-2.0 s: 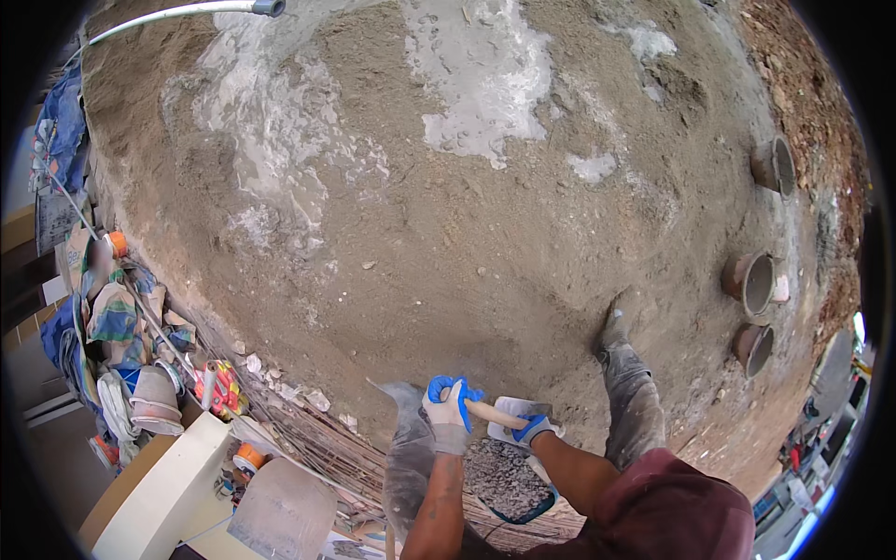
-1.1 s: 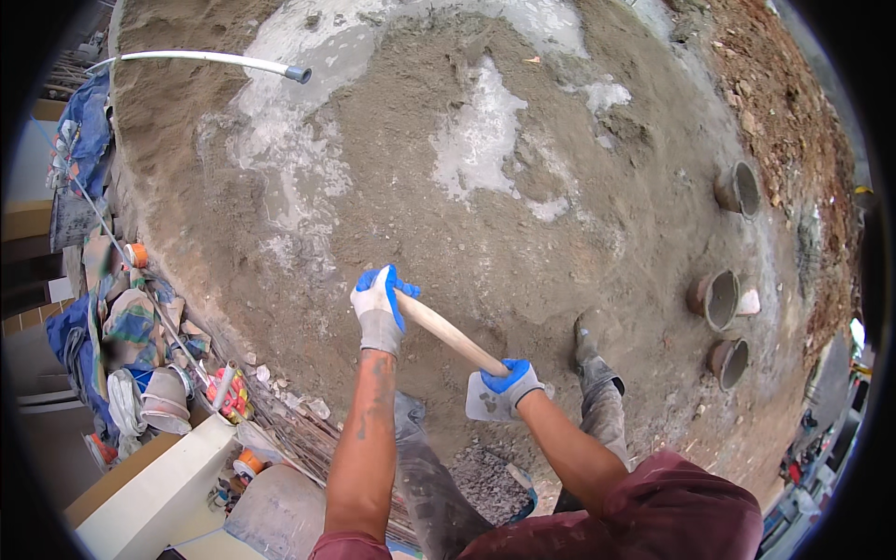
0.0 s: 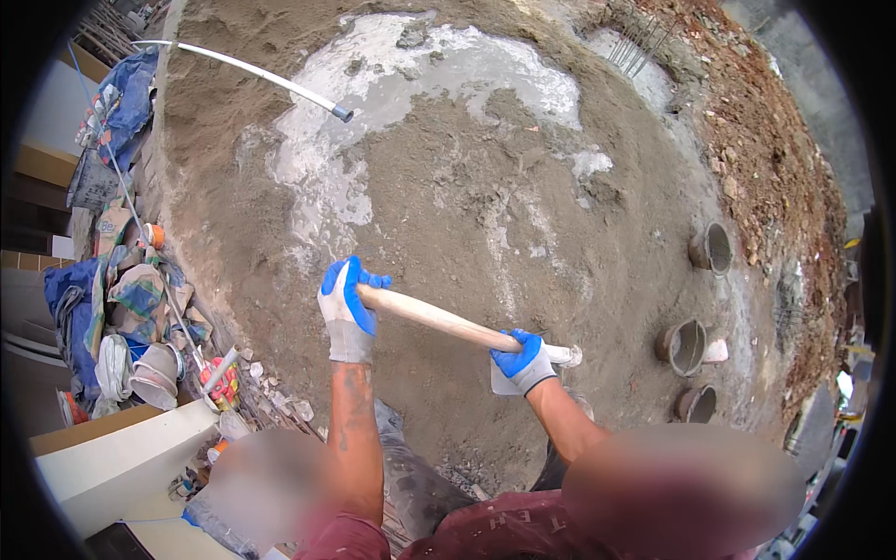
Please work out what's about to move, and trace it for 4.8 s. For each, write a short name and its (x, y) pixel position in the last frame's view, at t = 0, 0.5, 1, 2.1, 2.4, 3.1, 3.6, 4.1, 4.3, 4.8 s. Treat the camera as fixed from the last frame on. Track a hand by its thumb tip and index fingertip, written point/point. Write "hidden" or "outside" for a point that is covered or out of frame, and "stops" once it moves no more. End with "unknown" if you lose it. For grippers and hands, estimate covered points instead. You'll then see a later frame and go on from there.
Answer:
hoe with wooden handle: (462, 329) (424, 470) (424, 481) (408, 458) (324, 452) (252, 461) (321, 469) (387, 457) (363, 405) (284, 296)
left hand: (353, 260)/(354, 269) (313, 460)/(320, 455) (299, 480)/(312, 476) (296, 444)/(310, 445) (224, 403)/(240, 410) (172, 420)/(189, 411) (255, 469)/(265, 454) (350, 470)/(349, 468) (326, 417)/(325, 415) (213, 289)/(220, 289)
right hand: (516, 328)/(508, 328) (505, 428)/(499, 432) (517, 435)/(506, 438) (490, 437)/(486, 441) (412, 450)/(407, 448) (318, 477)/(319, 477) (372, 466)/(370, 467) (425, 440)/(424, 442) (399, 401)/(398, 403) (332, 299)/(333, 301)

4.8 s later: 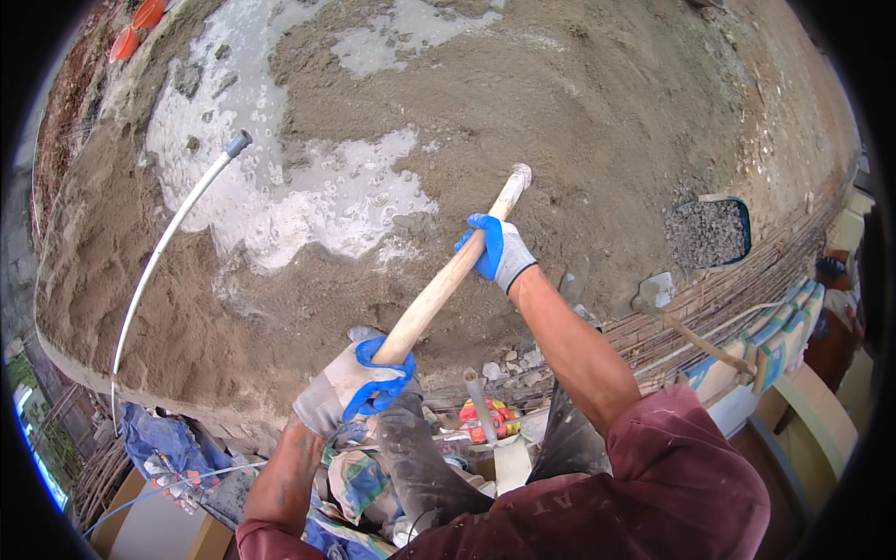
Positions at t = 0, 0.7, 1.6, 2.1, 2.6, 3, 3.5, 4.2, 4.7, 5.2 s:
hoe with wooden handle: (455, 273) (587, 321) (349, 311) (410, 338) (477, 359) (358, 340) (327, 325) (427, 251) (412, 220) (525, 313)
left hand: (414, 376)/(413, 365) (560, 408)/(560, 398) (277, 379)/(271, 363) (316, 329)/(317, 339) (419, 369)/(428, 376) (284, 350)/(291, 347) (230, 315)/(244, 326) (341, 230)/(345, 247) (271, 188)/(283, 208) (466, 293)/(473, 305)
right hand: (475, 218)/(476, 218) (603, 261)/(605, 264) (393, 264)/(397, 265) (464, 315)/(465, 317) (514, 326)/(514, 330) (404, 305)/(408, 312) (398, 301)/(395, 304) (460, 230)/(463, 232) (468, 221)/(465, 221) (562, 295)/(562, 297)

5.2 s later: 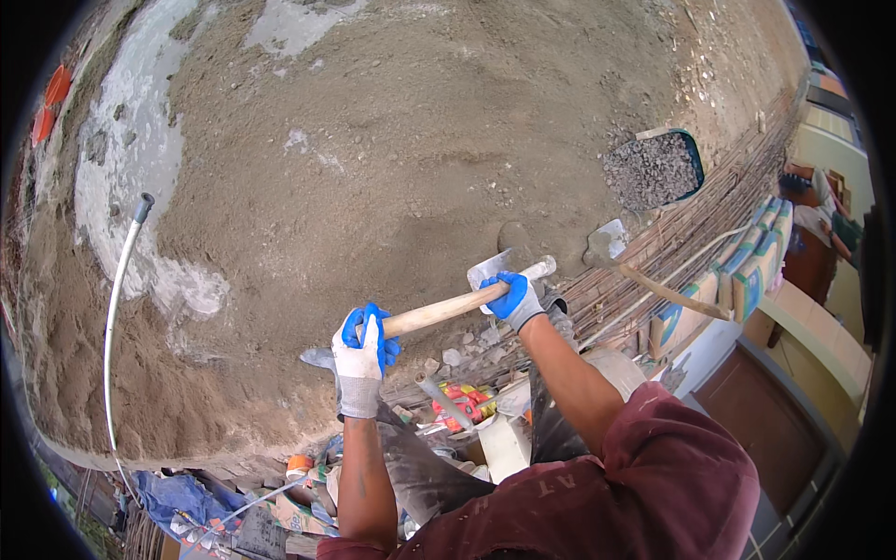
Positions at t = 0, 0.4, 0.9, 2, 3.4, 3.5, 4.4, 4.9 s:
hoe with wooden handle: (455, 305) (551, 257) (442, 266) (568, 372) (585, 372) (616, 347) (716, 21) hidden
left hand: (372, 309)/(386, 318) (527, 307)/(528, 309) (424, 331)/(414, 332) (506, 469)/(492, 456) (618, 408)/(597, 388) (713, 369)/(686, 347) unknown
right hand: (500, 272)/(500, 273) (567, 202)/(568, 204) (453, 212)/(456, 215) (621, 284)/(621, 290) (612, 325)/(606, 337) (615, 317)/(609, 324) (734, 89)/(733, 92) outside

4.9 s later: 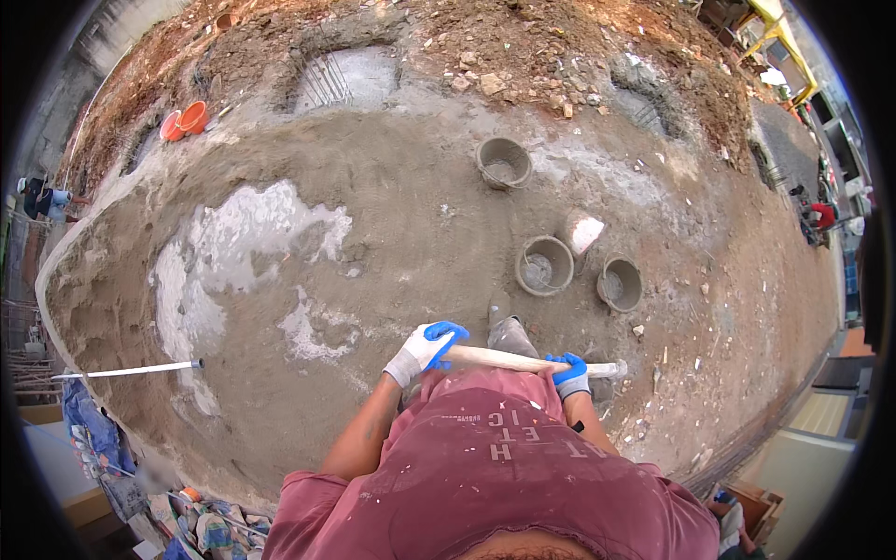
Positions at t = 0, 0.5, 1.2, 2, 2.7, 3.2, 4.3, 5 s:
hoe with wooden handle: (518, 363) (521, 226) (428, 137) (348, 68) (280, 93) (333, 118) (320, 147) (362, 133)
left hand: (463, 334)/(470, 337) (479, 276)/(477, 264) (396, 166)/(399, 165) (367, 50)/(365, 61) (297, 75)/(298, 77) (335, 96)/(337, 97) (320, 142)/(329, 146) (363, 120)/(366, 121)
right hand: (572, 353)/(573, 360) (543, 184)/(546, 189) (437, 108)/(444, 109) (334, 80)/(337, 78) (263, 110)/(265, 108) (329, 136)/(331, 135) (315, 153)/(319, 152) (356, 144)/(357, 144)

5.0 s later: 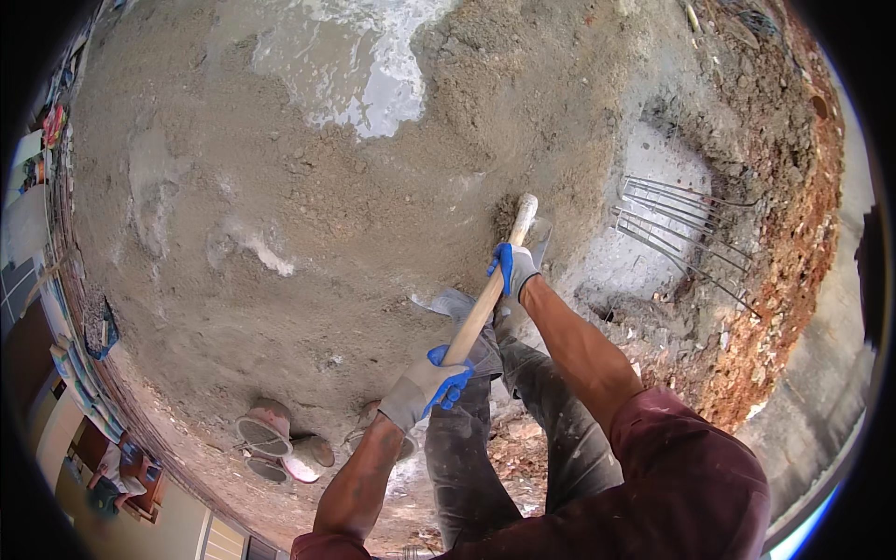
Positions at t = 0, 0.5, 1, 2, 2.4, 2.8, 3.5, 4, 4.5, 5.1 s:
hoe with wooden handle: (486, 301) (258, 263) (580, 316) (519, 129) (386, 97) (747, 156) outside hidden outside outside
left hand: (471, 368)/(471, 365) (144, 439)/(158, 392) (545, 407)/(550, 389) (507, 194)/(499, 187) (208, 271)/(263, 240) (801, 246)/(785, 241) unknown
right hand: (501, 243)/(500, 246) (341, 181)/(346, 185) (604, 247)/(605, 248) (532, 92)/(530, 95) (413, 59)/(427, 81) (710, 116)/(712, 117) outside unknown

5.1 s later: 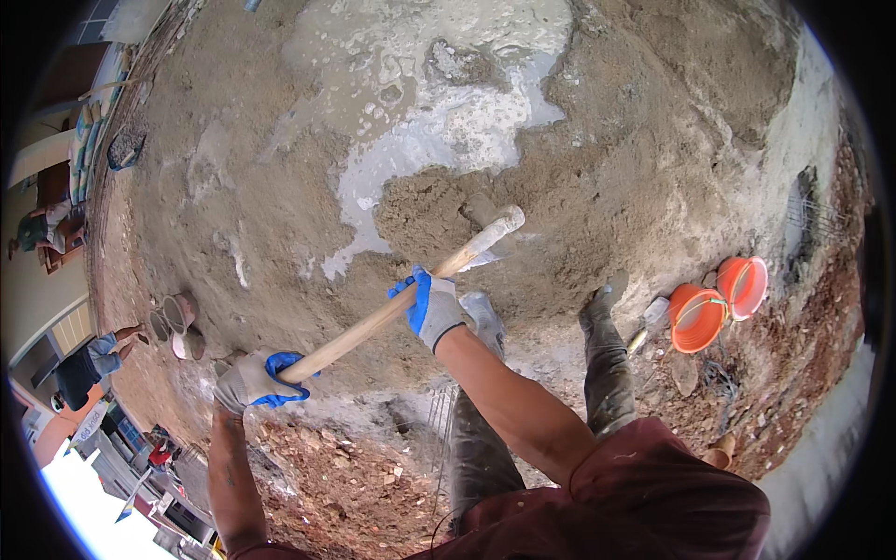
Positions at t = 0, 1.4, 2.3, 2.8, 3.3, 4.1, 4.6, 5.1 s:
hoe with wooden handle: (385, 314) (414, 314) (689, 251) (598, 269) (431, 235) (757, 153) (680, 162) (612, 149)
left hand: (308, 395)/(311, 373) (344, 400)/(333, 370) (685, 295)/(681, 293) (594, 316)/(587, 312) (342, 333)/(360, 312) (748, 224)/(737, 214) (708, 203)/(699, 206) (642, 236)/(627, 231)
right hand: (418, 265)/(421, 272) (436, 272)/(435, 276) (699, 203)/(700, 206) (603, 222)/(605, 225) (462, 190)/(469, 194) (758, 106)/(757, 108) (663, 115)/(666, 119) (589, 111)/(593, 118)

